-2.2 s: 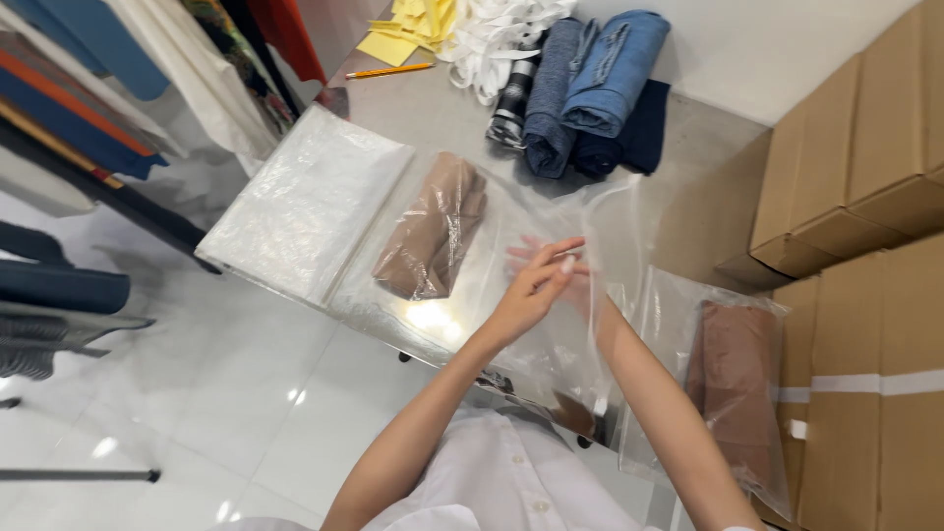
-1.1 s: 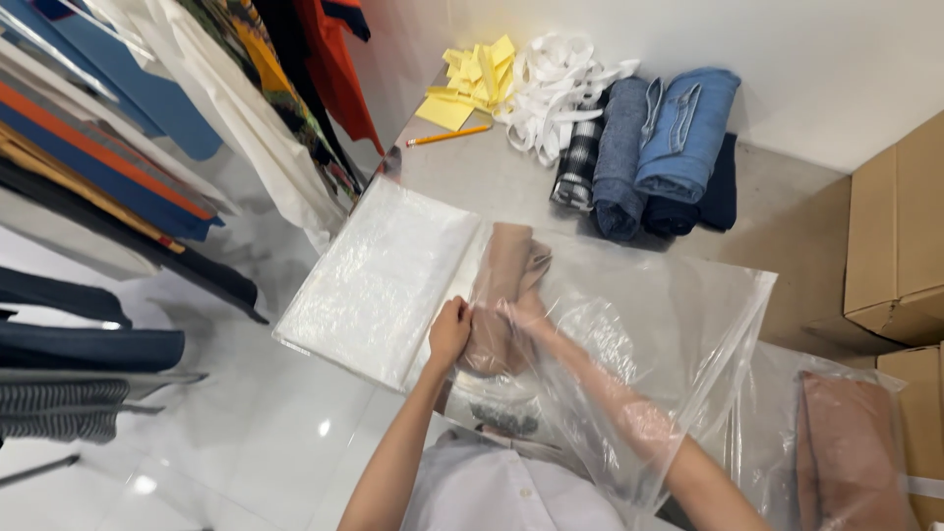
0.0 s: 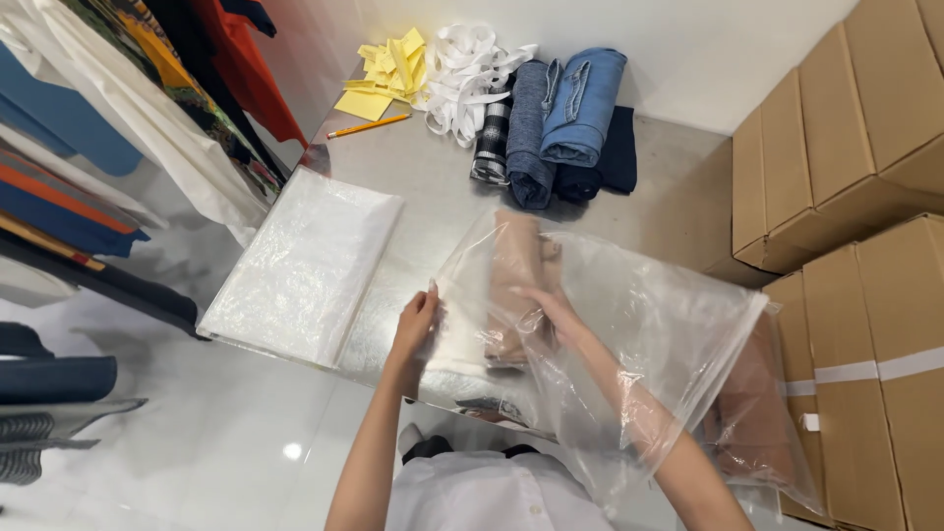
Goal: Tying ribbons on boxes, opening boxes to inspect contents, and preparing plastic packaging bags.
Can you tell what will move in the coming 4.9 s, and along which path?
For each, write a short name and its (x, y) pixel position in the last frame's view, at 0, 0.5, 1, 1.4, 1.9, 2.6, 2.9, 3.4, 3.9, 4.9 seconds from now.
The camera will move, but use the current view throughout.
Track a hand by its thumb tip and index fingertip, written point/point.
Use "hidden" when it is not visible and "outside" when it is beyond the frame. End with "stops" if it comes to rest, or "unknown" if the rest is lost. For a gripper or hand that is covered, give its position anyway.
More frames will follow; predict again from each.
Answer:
rolled tan garment: (518, 288) (536, 303) (625, 323) (698, 361) (694, 281) (700, 165) stops
clear plastic zip bag: (590, 336) (509, 342) (475, 304) (498, 282) (498, 282) (498, 282) (498, 282) (498, 282) (489, 288) (499, 302)
left hand: (437, 285)/(447, 307) (364, 284)/(368, 303) (341, 284)/(346, 294) (397, 287)/(397, 261) (537, 235)/(536, 233) (599, 173)/(598, 179) (579, 200)/(578, 204) (426, 241)/(423, 243) (362, 283)/(371, 303) (440, 311)/(439, 289)
right hand: (492, 280)/(536, 273) (539, 293)/(535, 293) (606, 328)/(628, 287) (675, 364)/(724, 348) (688, 273)/(739, 275) (705, 164)/(734, 140) (696, 181)/(709, 167) (699, 276)/(706, 268) (588, 373)/(617, 366) (452, 326)/(457, 299)

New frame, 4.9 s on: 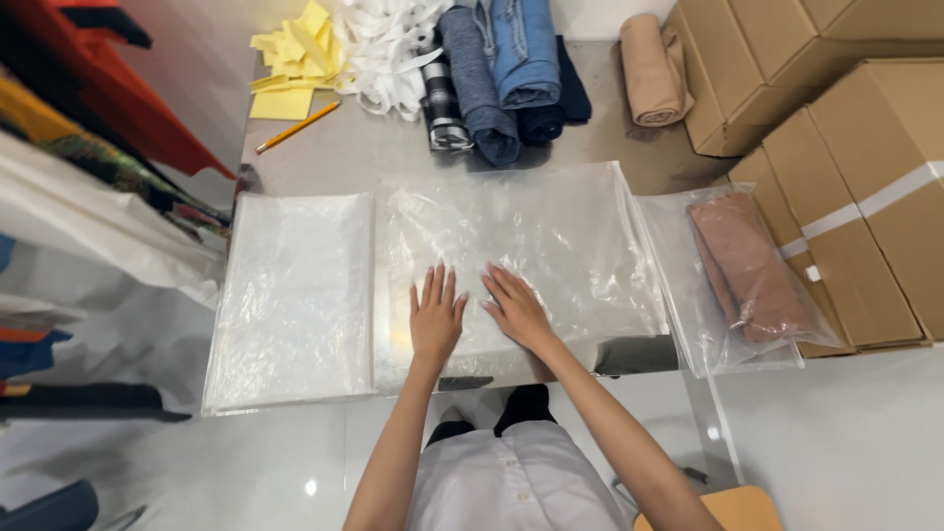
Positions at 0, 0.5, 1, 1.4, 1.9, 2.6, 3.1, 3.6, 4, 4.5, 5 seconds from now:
clear plastic zip bag: (516, 263) (516, 263) (516, 263) (516, 263) (516, 263) (516, 263) (516, 263) (516, 263) (514, 265) (555, 255) (572, 257)
left hand: (468, 294)/(455, 272) (465, 294)/(451, 271) (452, 293)/(430, 273) (484, 288)/(449, 267) (437, 214)/(419, 198) (426, 204)/(410, 185) (416, 202)/(393, 185) (409, 293)/(369, 262) (433, 264)/(419, 264) (634, 255)/(611, 256) (564, 280)/(546, 263)
right hand: (482, 303)/(478, 275) (593, 294)/(605, 270) (482, 276)/(471, 257) (602, 245)/(606, 222) (591, 235)/(594, 216) (553, 192)/(559, 168) (541, 197)/(548, 173) (531, 261)/(532, 242) (615, 271)/(613, 271) (631, 253)/(613, 264) (625, 262)/(622, 261)

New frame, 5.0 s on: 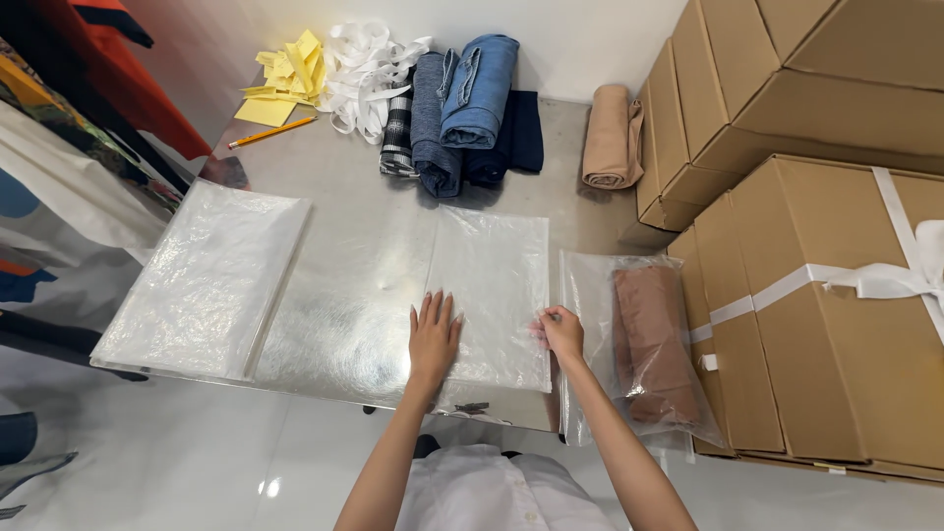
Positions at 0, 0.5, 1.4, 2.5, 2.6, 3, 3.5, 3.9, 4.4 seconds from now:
clear plastic zip bag: (490, 298) (490, 305) (490, 305) (490, 305) (490, 305) (490, 305) (490, 305) (493, 308) (445, 305)
left hand: (460, 317)/(451, 297) (464, 317)/(454, 295) (466, 232)/(461, 214) (439, 302)/(434, 280) (444, 308)/(438, 285) (444, 306)/(440, 285) (452, 343)/(442, 319) (446, 324)/(419, 304) (412, 297)/(403, 285)
right hand: (539, 314)/(539, 313) (516, 280)/(530, 256) (507, 280)/(515, 256) (458, 258)/(467, 236) (449, 279)/(456, 255) (518, 320)/(516, 296) (462, 354)/(449, 329) (547, 322)/(567, 301) (477, 305)/(496, 299)

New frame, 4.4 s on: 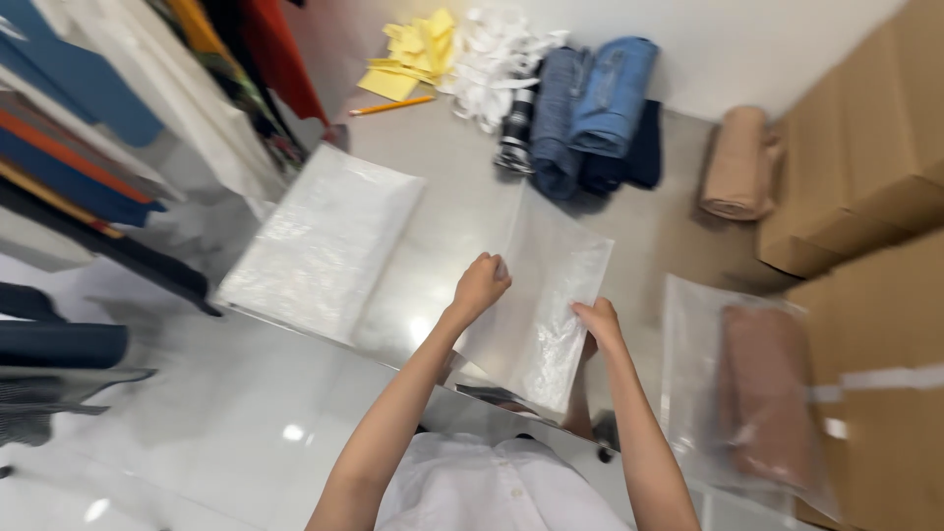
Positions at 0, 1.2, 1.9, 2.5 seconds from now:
clear plastic zip bag: (537, 299) (338, 229) (317, 226) (317, 226)
left hand: (508, 285)/(500, 272) (287, 213)/(282, 202) (315, 221)/(313, 203) (388, 200)/(391, 182)
right hand: (569, 306)/(585, 303) (401, 239)/(405, 246) (372, 207)/(388, 180) (388, 216)/(402, 195)

